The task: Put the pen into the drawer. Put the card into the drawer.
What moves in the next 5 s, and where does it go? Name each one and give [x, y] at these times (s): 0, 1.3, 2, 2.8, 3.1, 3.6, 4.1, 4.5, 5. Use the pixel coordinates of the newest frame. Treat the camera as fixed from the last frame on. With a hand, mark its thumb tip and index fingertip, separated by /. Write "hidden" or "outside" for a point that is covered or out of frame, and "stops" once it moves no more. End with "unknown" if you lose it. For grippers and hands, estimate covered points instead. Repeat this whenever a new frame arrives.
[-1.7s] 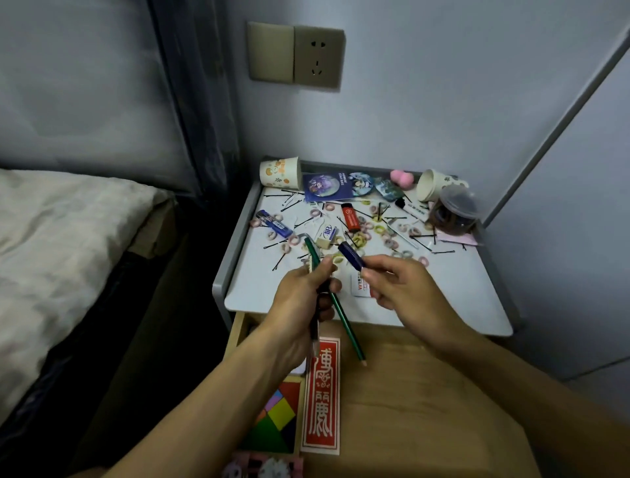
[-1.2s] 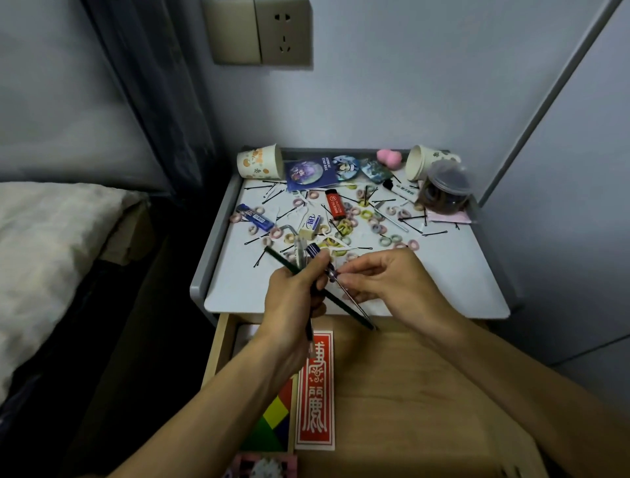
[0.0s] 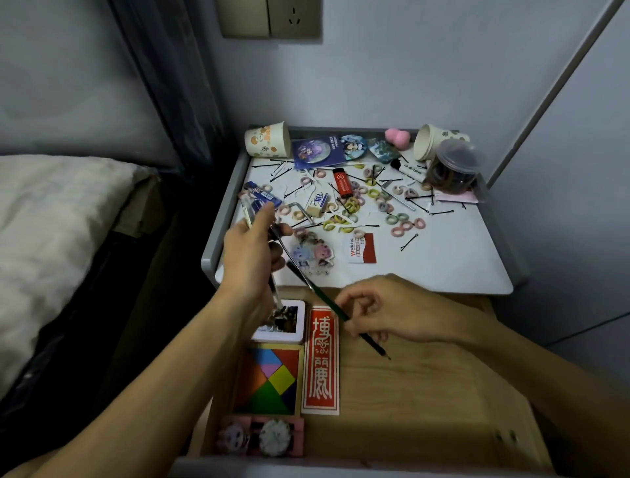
green pencil: [337, 309] [303, 377] stops
black pen with clear cap: [264, 258] [240, 287] [312, 292] [311, 343] stops
blue-handled screwdriver: [282, 246] [243, 269] [294, 286] [233, 253] [240, 257] [262, 287] [300, 332] [322, 332] [320, 330]
left hand: [271, 204]/[279, 217] [226, 256]/[252, 251] [312, 276]/[320, 272] [239, 256]/[250, 253] [239, 254]/[258, 254] [264, 253]/[269, 259] [273, 294]/[259, 296] [248, 323]/[248, 325] [252, 322]/[251, 319]
right hand: [347, 333]/[336, 325] [304, 355]/[315, 364] [310, 322]/[320, 327] [314, 350]/[313, 355] [312, 336]/[318, 351] [310, 328]/[313, 336] [295, 344]/[293, 335] [321, 337]/[323, 329] [321, 327]/[318, 318]

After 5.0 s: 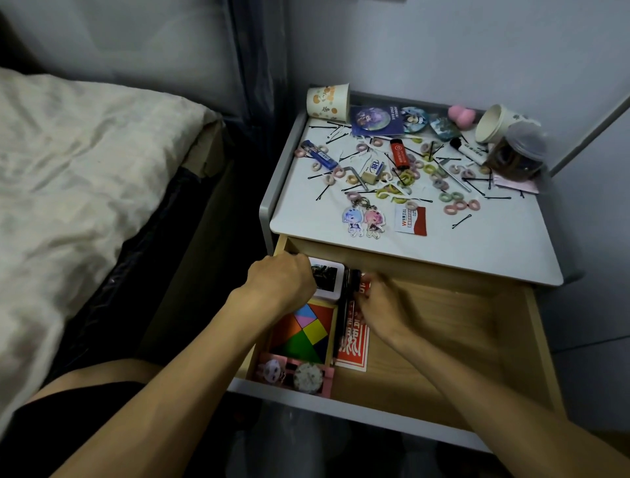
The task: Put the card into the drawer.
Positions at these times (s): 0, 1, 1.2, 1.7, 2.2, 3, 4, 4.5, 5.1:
purple card with round badge: [377, 120] [377, 120] [377, 120] [387, 118] [388, 116] [365, 196] [367, 221] [370, 228] [289, 198]
blue-green square picture card: [444, 127] [444, 127] [444, 127] [446, 120] [449, 113] [392, 213] [376, 214] [379, 211] [341, 269]
red and white card packet: [411, 220] [411, 220] [411, 220] [411, 220] [411, 220] [411, 220] [439, 191] [401, 228] [361, 282]
left hand: [304, 271]/[300, 268] [377, 150]/[377, 151] [378, 126]/[379, 127] [390, 122]/[362, 114] [388, 114]/[364, 94] [385, 186]/[390, 204] [375, 203]/[372, 221] [390, 223]/[378, 236] [299, 195]/[303, 203]
right hand: [357, 290]/[356, 282] [447, 173]/[440, 172] [448, 136]/[447, 139] [450, 124]/[445, 119] [457, 108]/[453, 101] [408, 220]/[397, 188] [427, 197]/[428, 177] [394, 228]/[394, 213] [358, 282]/[355, 278]

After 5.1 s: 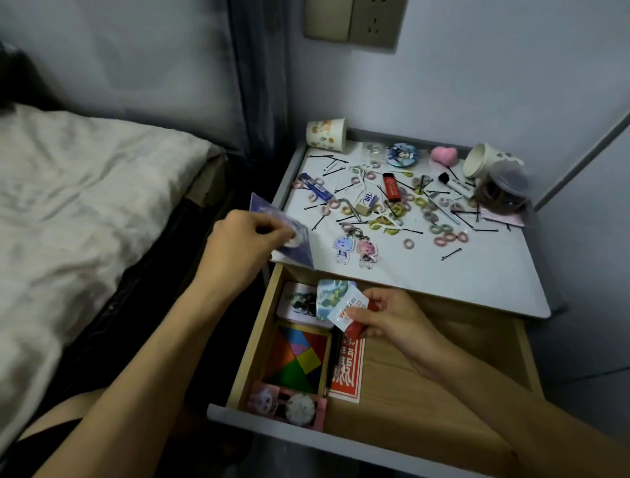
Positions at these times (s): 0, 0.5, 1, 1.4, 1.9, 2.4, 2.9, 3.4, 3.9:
purple card with round badge: [282, 231] [244, 198] [248, 198] [254, 199] [262, 208] [317, 248] [329, 338] [296, 358] [293, 360]
blue-green square picture card: [332, 298] [292, 298] stops
red and white card packet: [351, 311] [309, 303] [311, 303] [331, 306] [317, 303] stops
left hand: [292, 228]/[296, 236] [255, 191]/[261, 195] [260, 189]/[265, 194] [264, 191]/[270, 195] [267, 197]/[280, 204] [311, 256]/[296, 211] [299, 288]/[286, 279] [286, 288]/[283, 283] [291, 290]/[286, 288]
right hand: [349, 311]/[345, 307] [302, 305]/[307, 300] [309, 302]/[312, 302] [335, 313]/[341, 306] [316, 306]/[320, 318] [359, 258]/[341, 267] [352, 333]/[344, 338] [315, 352]/[312, 357] [314, 351]/[318, 350]

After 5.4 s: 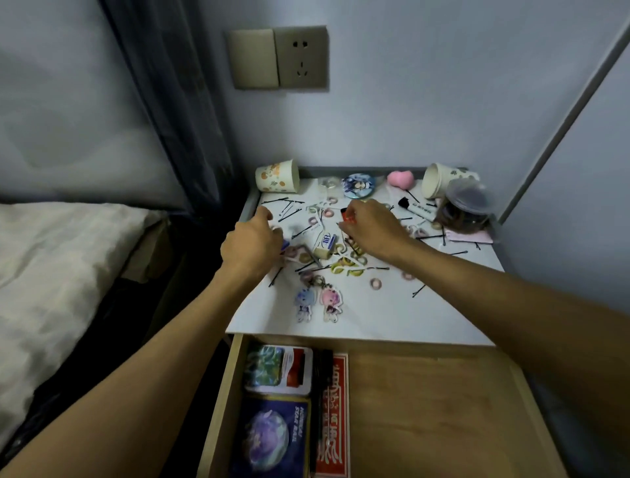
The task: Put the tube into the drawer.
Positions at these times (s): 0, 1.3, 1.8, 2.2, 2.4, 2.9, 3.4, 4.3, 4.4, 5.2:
blue lighter: [282, 243] [292, 238] [329, 321] [312, 319] [309, 326] [326, 346] [342, 353] [354, 395] [347, 382] [337, 379]
red lighter: [348, 217] hidden [390, 326] [368, 315] [369, 340] [360, 363] [365, 397] [281, 328] [282, 329] [290, 328]
white lighter: [416, 209] [382, 182] [362, 340] [335, 341] [331, 350] [342, 357] [347, 384] [260, 332] [261, 333] [271, 330]
left hand: [277, 226]/[268, 216] [311, 243]/[316, 239] [368, 320]/[371, 332] [339, 304]/[349, 316] [335, 307]/[346, 327] [365, 344]/[368, 336] [376, 383]/[378, 369] [279, 315]/[284, 315] [280, 317]/[285, 317] [287, 321]/[292, 323]
right hand: [340, 223]/[349, 218] [392, 194]/[386, 186] [360, 328]/[353, 329] [356, 307]/[346, 319] [357, 317]/[341, 314] [357, 338]/[352, 326] [348, 338]/[349, 328] [345, 387]/[350, 387] [340, 377]/[350, 376] [336, 369]/[348, 375]

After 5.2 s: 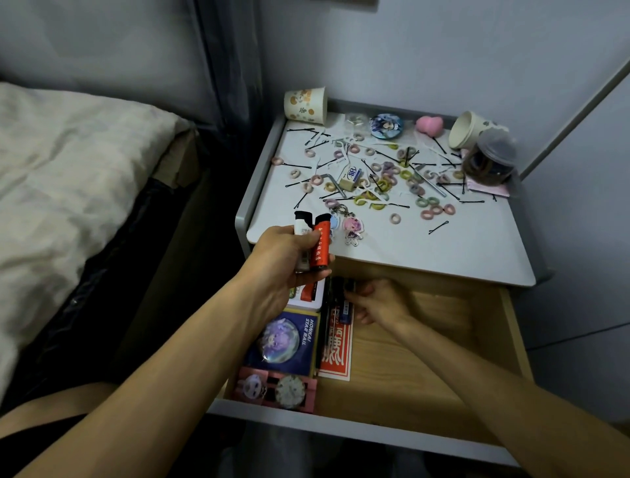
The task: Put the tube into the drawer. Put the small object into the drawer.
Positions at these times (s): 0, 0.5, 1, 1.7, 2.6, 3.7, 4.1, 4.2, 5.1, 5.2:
red lighter: [321, 241] [358, 277] [362, 279] [376, 299] [358, 300] stops
white lighter: [303, 240] [341, 261] [346, 261] [317, 249] [309, 242] [383, 316] [379, 304] [374, 303] stops
left hand: [319, 235]/[322, 238] [357, 263]/[360, 265] [357, 267]/[361, 264] [329, 241]/[333, 246] [311, 238]/[323, 240] [305, 269]/[282, 262] [292, 278]/[279, 269] [290, 278]/[278, 270] [340, 256]/[333, 260] [340, 231]/[339, 235]
right hand: [345, 294]/[356, 301] [363, 269]/[356, 248] [372, 260]/[364, 255] [374, 286]/[364, 300] [355, 301]/[363, 304] [375, 300]/[371, 314] [377, 306]/[381, 305] [374, 306]/[379, 306] [392, 284]/[389, 286] [405, 257]/[397, 259]

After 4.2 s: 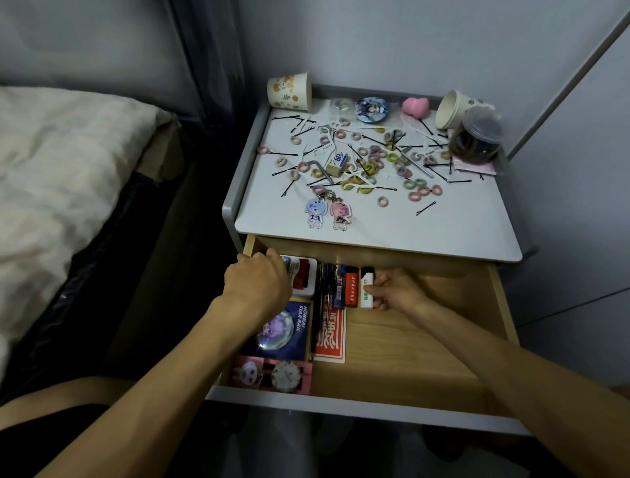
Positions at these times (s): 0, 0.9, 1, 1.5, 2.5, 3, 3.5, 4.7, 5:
eraser in paper sleeve: [338, 163] [338, 163] [338, 163] [339, 165] [427, 157] [425, 173] [421, 198] [406, 225] [405, 224]
short metal hex key: [321, 169] [321, 169] [321, 169] [326, 162] [335, 149] [341, 164] [376, 197] [362, 218] [360, 220]
long metal hex key: [414, 163] [414, 163] [414, 163] [414, 161] [412, 159] [411, 145] [391, 197] [372, 216] [370, 220]
left hand: [280, 267]/[268, 259] [327, 241]/[320, 246] [326, 216]/[325, 220] [313, 158]/[318, 151] [319, 140]/[321, 134] [325, 157]/[329, 159] [369, 194]/[368, 196] [350, 203]/[357, 203] [352, 211]/[357, 205]
right hand: [366, 290]/[372, 290] [381, 267]/[378, 269] [392, 239]/[384, 241] [353, 159]/[329, 150] [426, 154]/[427, 152] [427, 157]/[425, 154] [385, 199]/[384, 207] [372, 232]/[370, 236] [372, 229]/[370, 234]

